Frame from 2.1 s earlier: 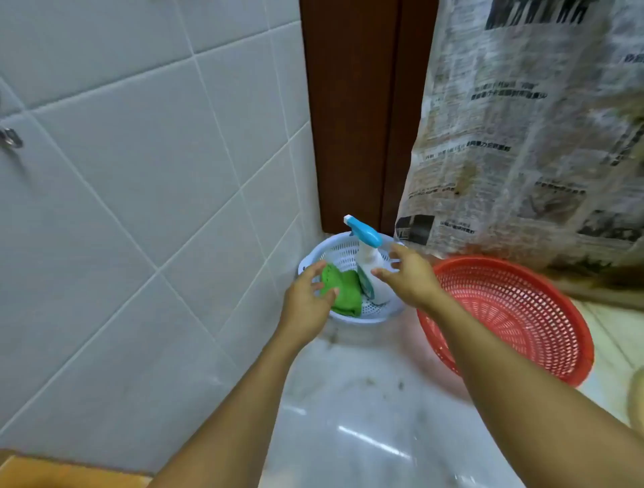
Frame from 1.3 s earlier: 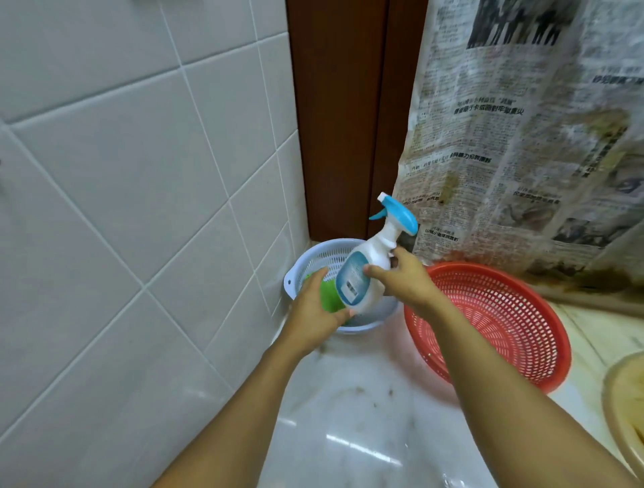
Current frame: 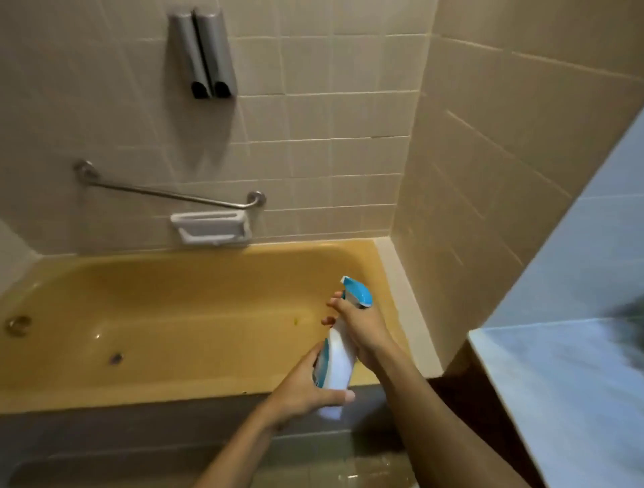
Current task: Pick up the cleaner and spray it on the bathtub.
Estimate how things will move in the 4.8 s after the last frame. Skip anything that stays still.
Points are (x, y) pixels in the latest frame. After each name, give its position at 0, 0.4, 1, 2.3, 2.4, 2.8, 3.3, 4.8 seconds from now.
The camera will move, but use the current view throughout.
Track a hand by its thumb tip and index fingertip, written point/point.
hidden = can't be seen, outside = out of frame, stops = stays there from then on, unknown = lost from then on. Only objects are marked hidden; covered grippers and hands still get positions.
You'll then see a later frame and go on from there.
white spray bottle with blue trigger: (341, 349) (278, 387) (278, 337) (133, 358) (123, 355) (144, 332) (226, 326) (260, 344)
left hand: (355, 399)/(338, 342) (286, 420)/(279, 393) (291, 360)/(276, 335) (133, 380)/(135, 360) (125, 376)/(125, 358) (139, 350)/(141, 335) (214, 340)/(222, 325) (245, 361)/(256, 343)
right hand: (329, 305)/(333, 299) (273, 348)/(274, 349) (269, 302)/(270, 305) (126, 320)/(131, 327) (112, 318)/(120, 321) (145, 300)/(148, 305) (237, 298)/(237, 303) (276, 317)/(274, 325)

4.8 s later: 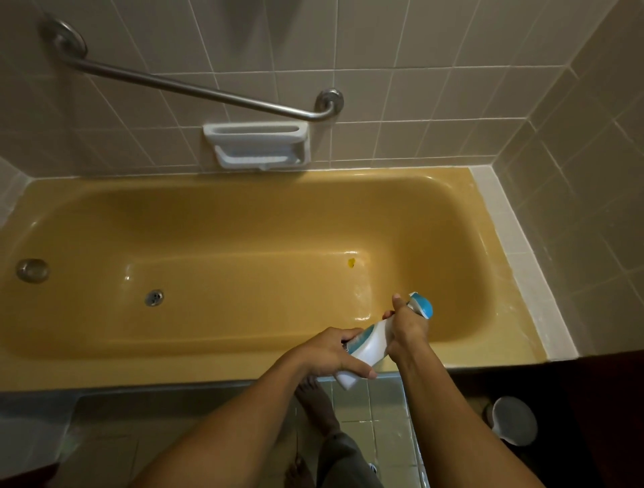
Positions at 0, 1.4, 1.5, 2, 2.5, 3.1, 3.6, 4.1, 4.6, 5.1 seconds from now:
white spray bottle with blue trigger: (380, 340) (190, 291) (172, 299) (138, 323) (128, 348) (108, 378) (115, 420) (258, 401) (371, 387) (401, 372)
left hand: (374, 375)/(372, 336) (212, 317)/(184, 292) (196, 323)/(169, 300) (164, 344)/(145, 327) (155, 366)/(138, 350) (139, 397)/(118, 377) (148, 445)/(121, 410) (295, 426)/(263, 395) (414, 401)/(372, 383) (445, 387)/(405, 371)
right hand: (392, 297)/(391, 310) (150, 254)/(164, 261) (130, 262)/(144, 268) (83, 292)/(104, 290) (74, 322)/(93, 317) (39, 360)/(61, 356) (44, 396)/(74, 396) (196, 384)/(213, 380) (310, 375)/(325, 375) (349, 355)/(363, 357)

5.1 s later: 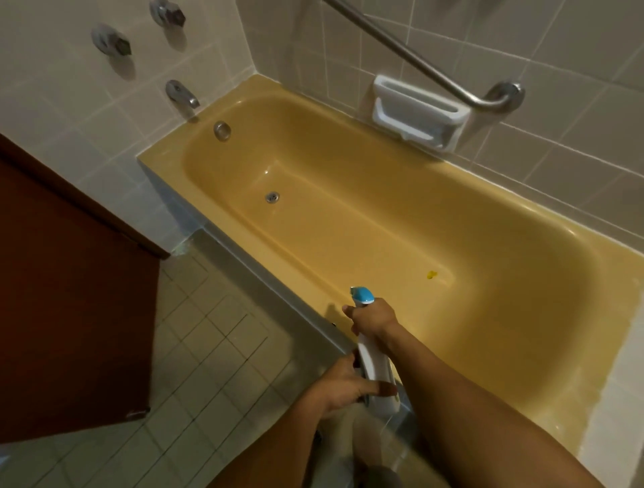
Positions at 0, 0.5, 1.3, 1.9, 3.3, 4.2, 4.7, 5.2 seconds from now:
white spray bottle with blue trigger: (372, 352) (388, 359) (443, 361) (529, 411) (446, 288) (299, 228) (281, 229) (337, 255)
left hand: (395, 389)/(378, 358) (424, 400)/(392, 366) (460, 408)/(435, 359) (524, 449)/(527, 405) (437, 324)/(439, 280) (300, 247)/(301, 232) (280, 241)/(282, 230) (322, 261)/(331, 259)
right hand: (344, 307)/(353, 317) (354, 316)/(365, 324) (428, 302)/(430, 319) (566, 366)/(555, 375) (468, 242)/(458, 257) (289, 191)/(296, 202) (277, 198)/(282, 207) (355, 229)/(358, 238)

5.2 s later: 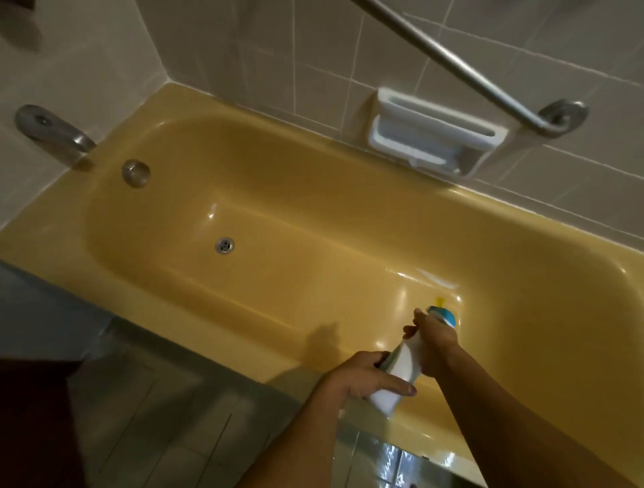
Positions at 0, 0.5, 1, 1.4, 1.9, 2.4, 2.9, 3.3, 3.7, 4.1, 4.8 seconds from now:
white spray bottle with blue trigger: (408, 360) (450, 366) (464, 402) (497, 485) outside outside hidden hidden hidden hidden hidden
left hand: (414, 394)/(403, 369) (454, 397)/(446, 366) (484, 453)/(466, 397) outside/(491, 471) outside outside unknown
right hand: (411, 309)/(412, 316) (458, 318)/(454, 326) (469, 340)/(469, 355) (492, 402)/(492, 417) outside outside unknown

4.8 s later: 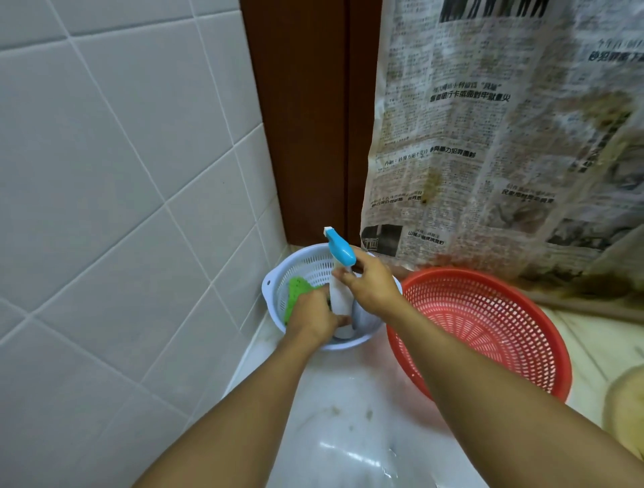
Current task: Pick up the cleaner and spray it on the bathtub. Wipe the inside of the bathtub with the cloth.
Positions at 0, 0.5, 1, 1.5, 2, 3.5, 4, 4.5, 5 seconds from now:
green cloth: (298, 297) (298, 297) (293, 304) (296, 303) (310, 327) hidden outside outside outside
left hand: (350, 319)/(342, 303) (266, 336)/(269, 310) (250, 345)/(255, 318) (250, 329)/(259, 305) (302, 340)/(296, 295) unknown
right hand: (335, 270)/(338, 246) (344, 308)/(353, 288) (292, 320)/(293, 298) (306, 294)/(297, 292) (338, 297)/(326, 271) unknown

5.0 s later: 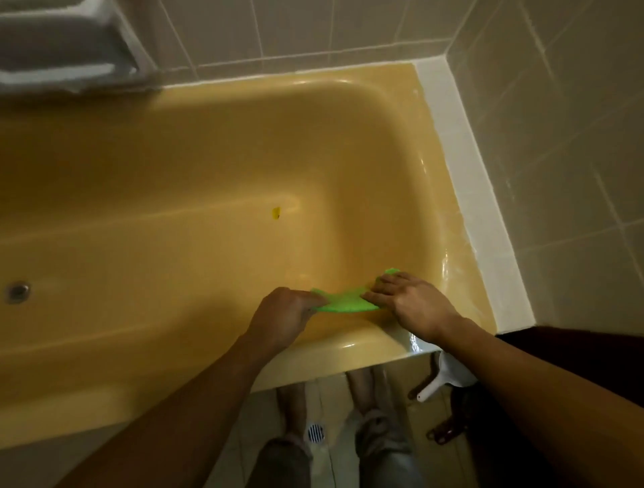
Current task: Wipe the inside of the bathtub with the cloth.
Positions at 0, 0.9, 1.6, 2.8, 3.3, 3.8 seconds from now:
green cloth: (349, 300) (348, 314) (348, 317) (334, 297) (344, 313) (363, 300)
left hand: (310, 315)/(323, 303) (308, 321)/(320, 316) (295, 321)/(317, 318) (236, 337)/(250, 336) unknown
right hand: (389, 306)/(374, 301) (343, 321)/(324, 308) (338, 319)/(322, 310) (325, 304)/(323, 297) (335, 314)/(328, 307) (348, 308)/(345, 300)

